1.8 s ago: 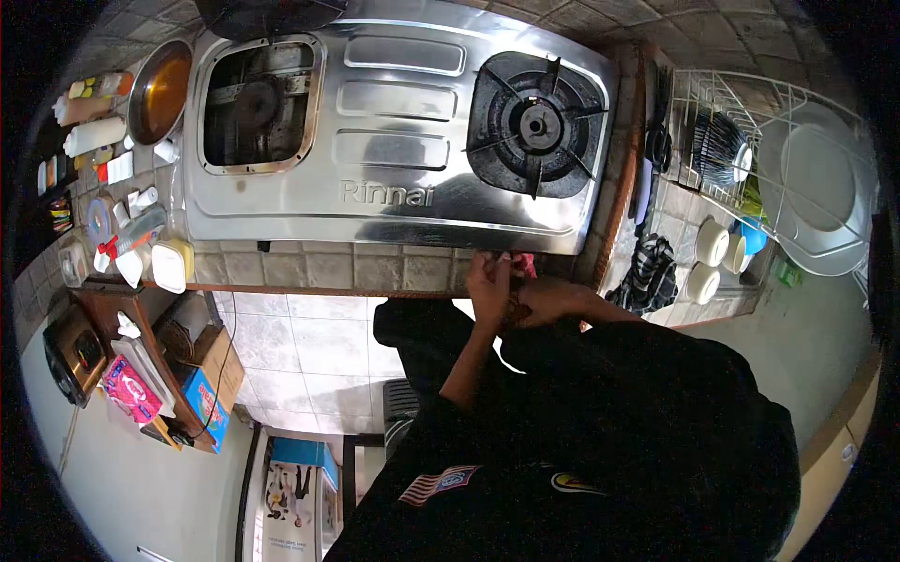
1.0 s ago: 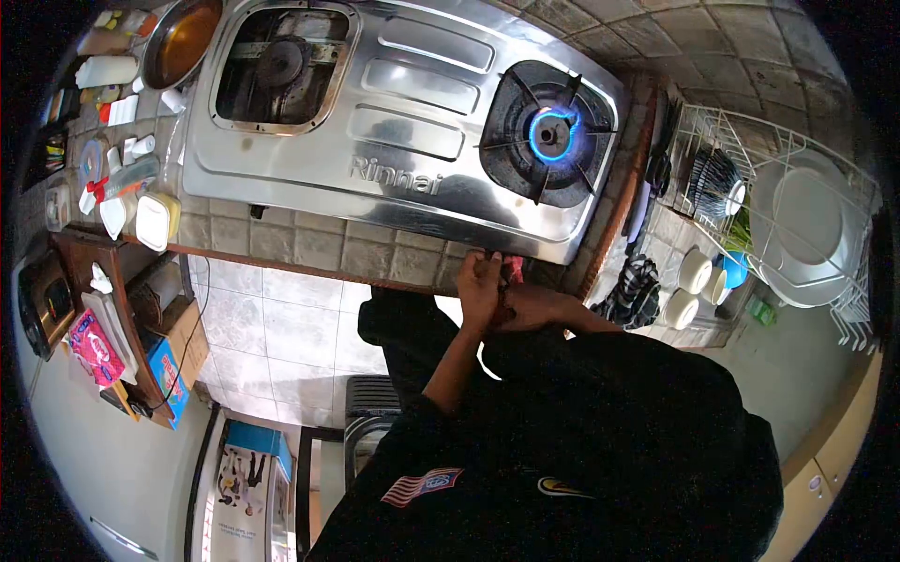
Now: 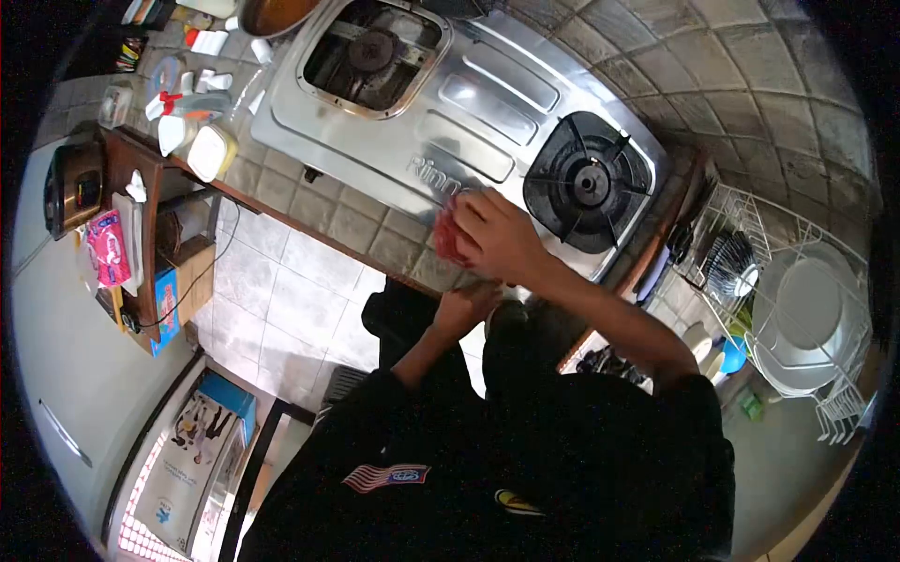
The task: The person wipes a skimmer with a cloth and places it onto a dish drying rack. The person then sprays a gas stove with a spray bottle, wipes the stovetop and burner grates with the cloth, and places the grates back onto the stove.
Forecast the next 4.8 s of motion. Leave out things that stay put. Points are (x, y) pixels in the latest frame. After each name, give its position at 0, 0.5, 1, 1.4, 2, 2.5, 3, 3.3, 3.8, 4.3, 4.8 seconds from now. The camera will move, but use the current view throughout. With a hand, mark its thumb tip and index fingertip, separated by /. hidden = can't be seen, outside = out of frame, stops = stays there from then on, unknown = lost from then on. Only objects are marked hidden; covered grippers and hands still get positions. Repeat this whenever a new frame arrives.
red and white cloth: (453, 233) (452, 139) (500, 249) (499, 231) (536, 254) (574, 274) (570, 282) (674, 236) (549, 47) (478, 130) (530, 102)
left hand: (496, 297)/(498, 284) (365, 233)/(362, 226) (506, 294)/(512, 289) (508, 288)/(510, 282) (510, 283)/(513, 280) (503, 290)/(502, 285) (365, 219)/(365, 213) (343, 209)/(339, 205) (303, 143)/(305, 152) (322, 139)/(310, 145) (324, 139)/(318, 143)
right hand: (461, 231)/(463, 212) (465, 133)/(454, 113) (512, 259)/(512, 220) (510, 243)/(508, 212) (549, 260)/(552, 236) (582, 288)/(594, 259) (585, 300)/(594, 271) (695, 235)/(701, 217) (548, 56)/(551, 40) (463, 176)/(437, 157) (481, 129)/(497, 94)

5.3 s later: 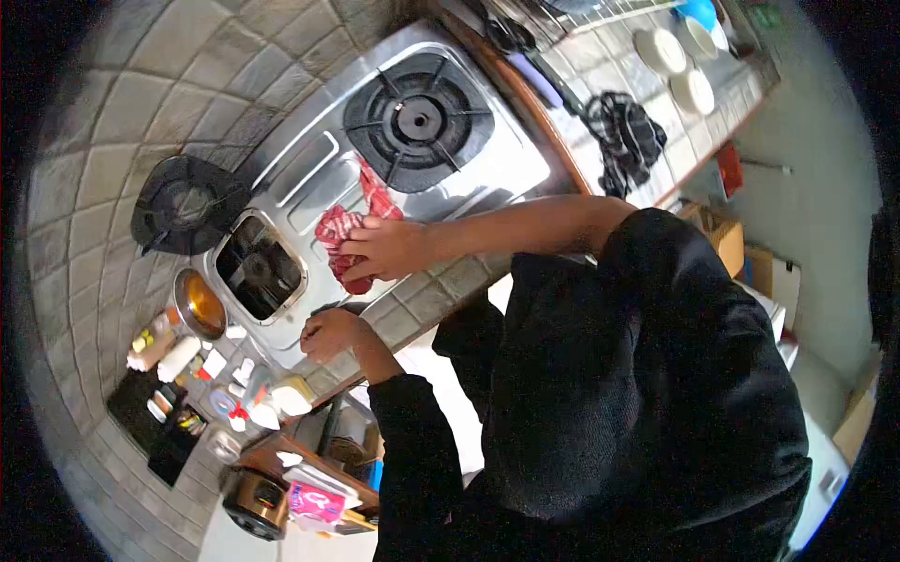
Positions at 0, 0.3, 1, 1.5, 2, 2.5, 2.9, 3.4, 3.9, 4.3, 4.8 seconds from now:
red and white cloth: (352, 235) (353, 234) (338, 223) (333, 219) (336, 217) (335, 217) (334, 216) (332, 219) (332, 219) (333, 223) (329, 227)
black burner grate: (187, 205) (187, 205) (187, 205) (187, 205) (186, 205) (187, 203) (192, 232) (247, 265) (254, 269) stops
left hand: (305, 328)/(306, 334) (304, 329)/(305, 334) (315, 332)/(314, 335) (221, 293)/(211, 300) (186, 258)/(175, 254) (186, 253)/(180, 246) (184, 294)/(174, 281) (231, 317)/(227, 307) (237, 316)/(234, 309) (237, 313)/(232, 311) (273, 332)/(263, 327)
right hand: (377, 276)/(347, 276) (378, 279)/(349, 277) (363, 256)/(327, 248) (353, 253)/(322, 233) (353, 253)/(323, 231) (350, 254)/(323, 232) stops

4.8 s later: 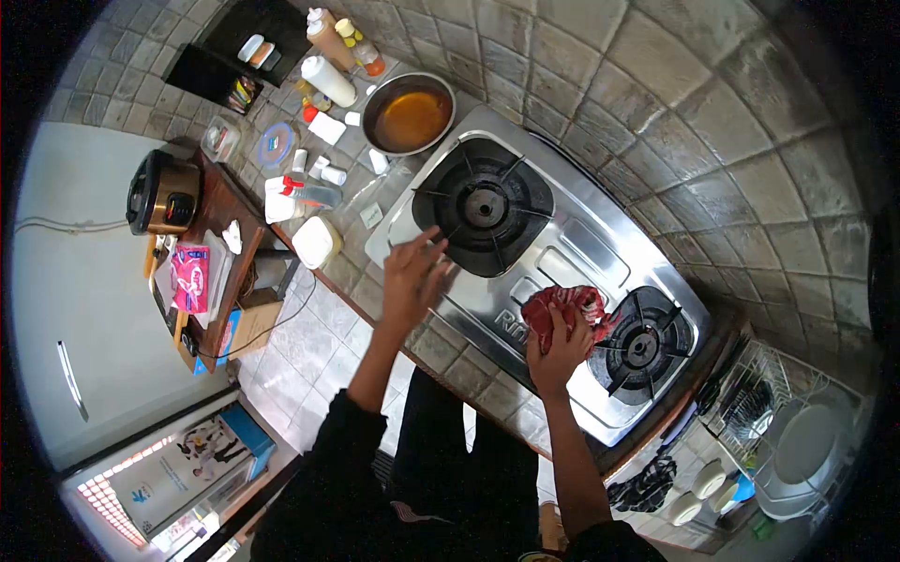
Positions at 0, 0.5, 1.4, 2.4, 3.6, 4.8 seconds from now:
red and white cloth: (565, 315) (568, 248) (498, 127) (452, 95) (384, 272) (403, 164)
left hand: (444, 265)/(447, 253) (359, 300)/(363, 301) (355, 311)/(366, 322) (347, 310)/(362, 319) (353, 246)/(359, 260) (391, 174)/(417, 160)
right hand: (536, 332)/(555, 306) (565, 246)/(582, 230) (496, 121)/(488, 100) (485, 110)/(457, 83) (486, 388)/(484, 378) (479, 416)/(480, 416)

